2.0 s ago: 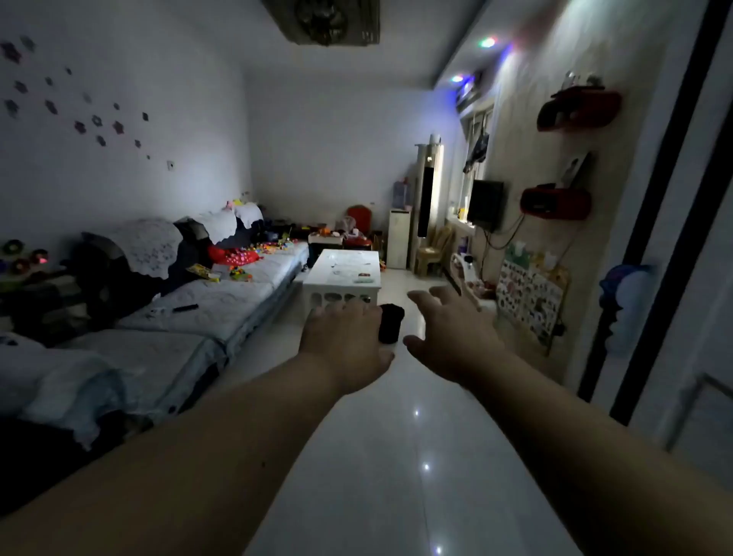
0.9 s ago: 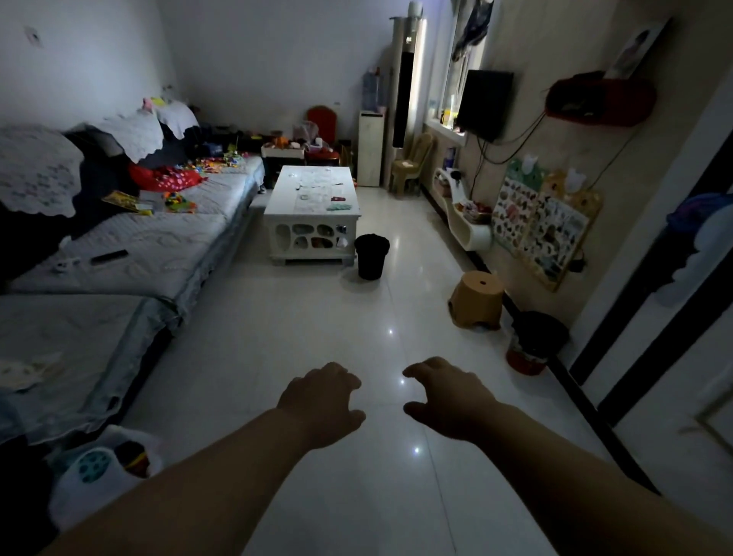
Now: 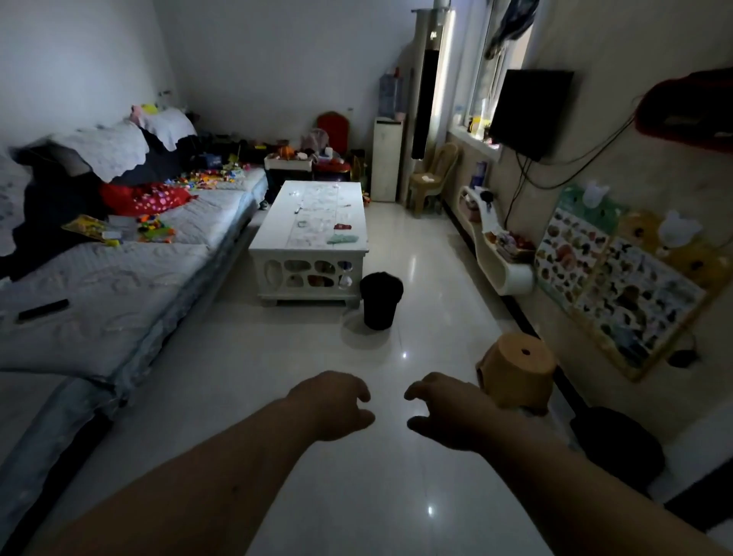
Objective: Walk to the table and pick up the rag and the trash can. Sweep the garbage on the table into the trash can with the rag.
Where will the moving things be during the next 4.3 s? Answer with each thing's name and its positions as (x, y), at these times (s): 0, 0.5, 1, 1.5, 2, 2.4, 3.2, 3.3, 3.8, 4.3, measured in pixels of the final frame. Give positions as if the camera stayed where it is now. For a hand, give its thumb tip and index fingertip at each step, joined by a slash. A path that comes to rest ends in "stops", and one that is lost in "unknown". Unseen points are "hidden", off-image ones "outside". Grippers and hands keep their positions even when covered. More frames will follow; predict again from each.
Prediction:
left hand: (374, 415)/(368, 392) (379, 285)/(377, 281) (427, 230)/(424, 232) (421, 196)/(418, 198) (430, 179)/(426, 181) (417, 169)/(411, 172) (361, 176)/(354, 181) (355, 179)/(348, 185) (367, 210)/(363, 218) (390, 261)/(390, 269)
right hand: (404, 419)/(402, 388) (406, 285)/(406, 273) (440, 231)/(440, 226) (432, 199)/(432, 197) (438, 179)/(437, 178) (421, 168)/(416, 168) (362, 175)/(355, 176) (357, 177)/(351, 180) (357, 208)/(348, 213) (351, 239)/(338, 237)

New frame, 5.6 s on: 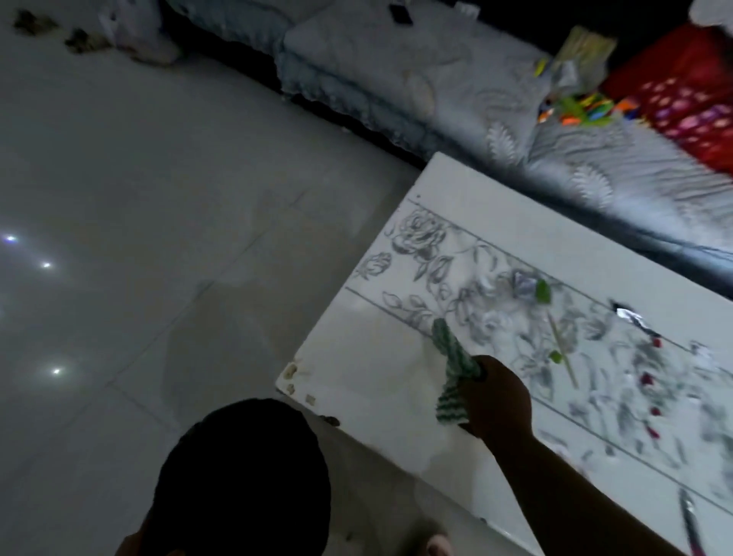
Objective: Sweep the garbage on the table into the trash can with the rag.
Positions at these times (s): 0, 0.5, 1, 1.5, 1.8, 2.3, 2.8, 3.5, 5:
black-lined trash can: hidden hidden hidden (394, 543) outside outside outside outside outside
green and white striped rag: hidden hidden hidden (452, 403) (405, 489) (502, 497) (692, 442) (579, 407) hidden
red snack packet: (480, 400) (480, 400) (480, 400) (462, 464) (437, 544) hidden hidden hidden hidden

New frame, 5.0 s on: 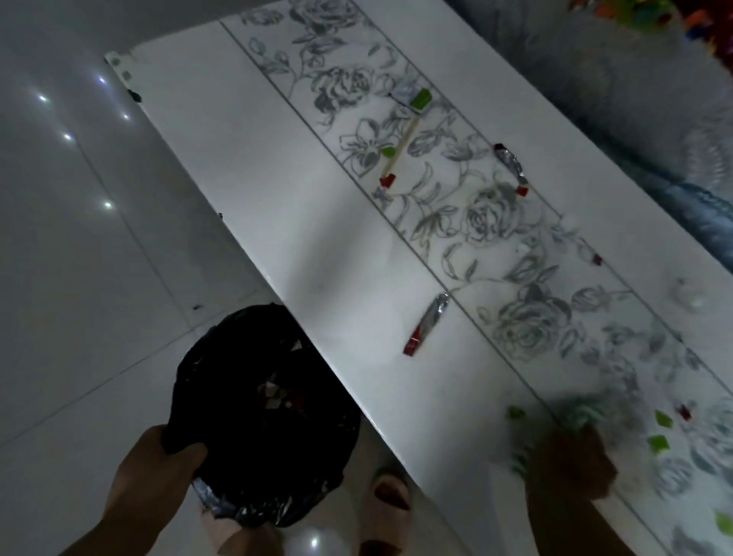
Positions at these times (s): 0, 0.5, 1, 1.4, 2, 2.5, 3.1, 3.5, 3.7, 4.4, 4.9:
black-lined trash can: (263, 415) (283, 443) (296, 459) (296, 476) (341, 539) (346, 534) outside outside outside outside outside
green and white striped rag: hidden (490, 315) (382, 313) (313, 390) (548, 437) (505, 356) (409, 481) (474, 529) (592, 518) (540, 554) outside
long silver and red wrapper: (426, 324) (426, 324) (368, 363) hidden hidden hidden hidden hidden hidden hidden hidden
left hand: (202, 459)/(188, 473) (232, 495)/(223, 500) (242, 510)/(232, 528) (236, 518)/(233, 516) outside outside outside outside outside outside outside

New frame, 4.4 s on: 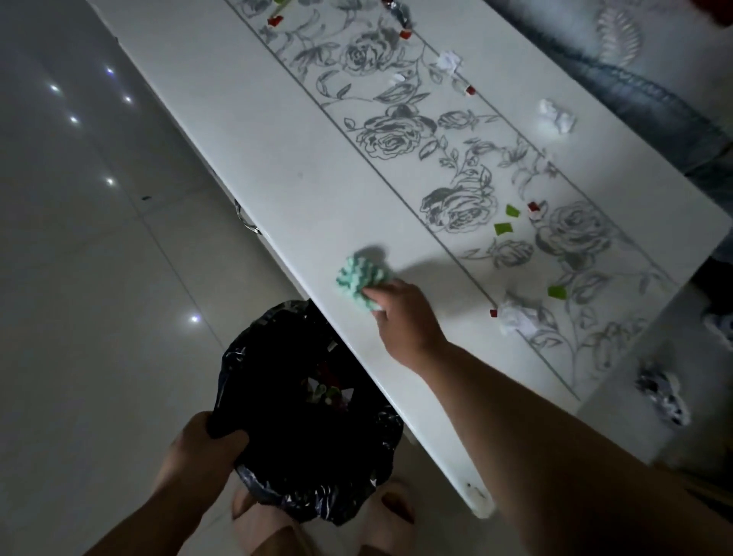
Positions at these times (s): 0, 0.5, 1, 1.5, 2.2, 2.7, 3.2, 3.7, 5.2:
black-lined trash can: (307, 413) (329, 452) (338, 451) (329, 434) (336, 439) (357, 477) (357, 498) outside (657, 435)
green and white striped rag: (361, 281) (370, 396) (460, 345) (468, 339) (508, 252) (456, 298) (455, 298) (452, 302) (496, 241)
crumpled white tissue: (521, 315) (521, 315) (521, 315) (521, 315) (521, 315) (521, 315) (521, 315) hidden (538, 251)
left hand: (237, 439)/(235, 431) (264, 477)/(254, 471) (272, 482)/(265, 483) (268, 456)/(261, 460) (299, 488)/(286, 488) (326, 550)/(303, 539) outside outside (716, 472)/(731, 481)
right hand: (378, 311)/(364, 290) (391, 405)/(364, 385) (478, 350)/(469, 324) (461, 377)/(457, 374) (526, 285)/(510, 273) (475, 329)/(453, 306) (473, 314)/(448, 304) (475, 308)/(445, 304) (513, 233)/(489, 248)

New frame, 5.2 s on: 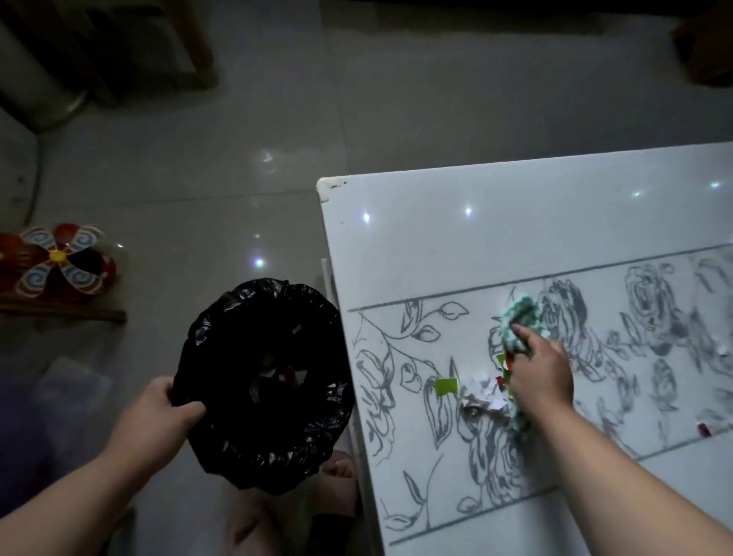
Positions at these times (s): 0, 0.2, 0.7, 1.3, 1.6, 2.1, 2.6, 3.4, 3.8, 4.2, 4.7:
black-lined trash can: (265, 384) (274, 408) (271, 425) (266, 472) (272, 498) outside outside outside outside outside outside
green and white striped rag: (521, 330) (490, 330) (379, 332) (415, 385) (583, 442) (530, 410) (457, 526) outside outside outside outside
crumpled white tissue: (484, 398) (460, 397) (353, 416) (274, 494) (288, 517) outside outside hidden hidden hidden hidden
green paper scrap: (446, 386) (430, 382) (355, 387) (295, 456) (305, 474) (320, 539) outside hidden hidden hidden hidden
left hand: (204, 412)/(189, 418) (209, 433)/(203, 428) (202, 453)/(199, 447) (191, 487)/(179, 487) (196, 525)/(182, 530) outside outside outside outside outside outside
right hand: (526, 352)/(513, 323) (491, 353)/(480, 326) (384, 361)/(368, 330) (426, 371)/(415, 347) (596, 435)/(596, 413) (546, 435)/(528, 400) outside/(461, 533) outside outside outside outside

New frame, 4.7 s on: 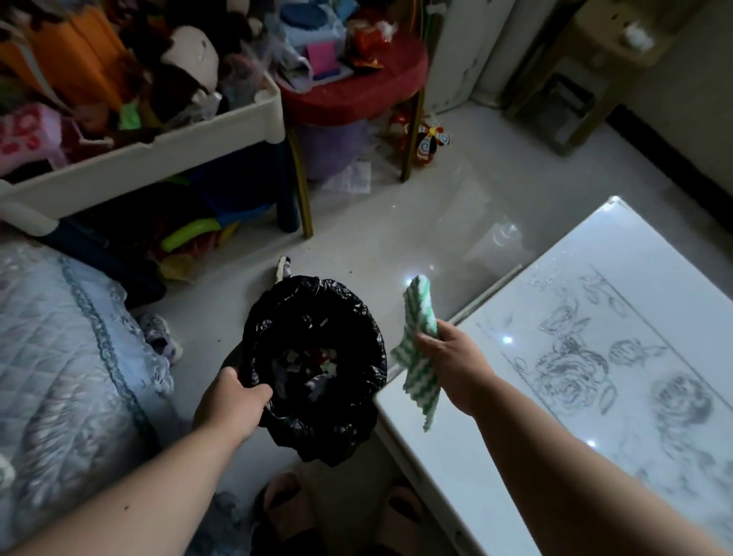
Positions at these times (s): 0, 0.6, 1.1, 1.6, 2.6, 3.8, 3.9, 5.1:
black-lined trash can: (314, 367) (313, 470) outside outside outside outside outside outside
green and white striped rag: (418, 347) (455, 450) outside outside outside (653, 514) (647, 516) outside
left hand: (264, 387)/(252, 388) (278, 533)/(261, 551) outside outside outside outside outside outside
right hand: (415, 338)/(407, 331) (444, 451)/(450, 435) outside outside outside (658, 536)/(638, 497) (649, 540)/(629, 500) outside

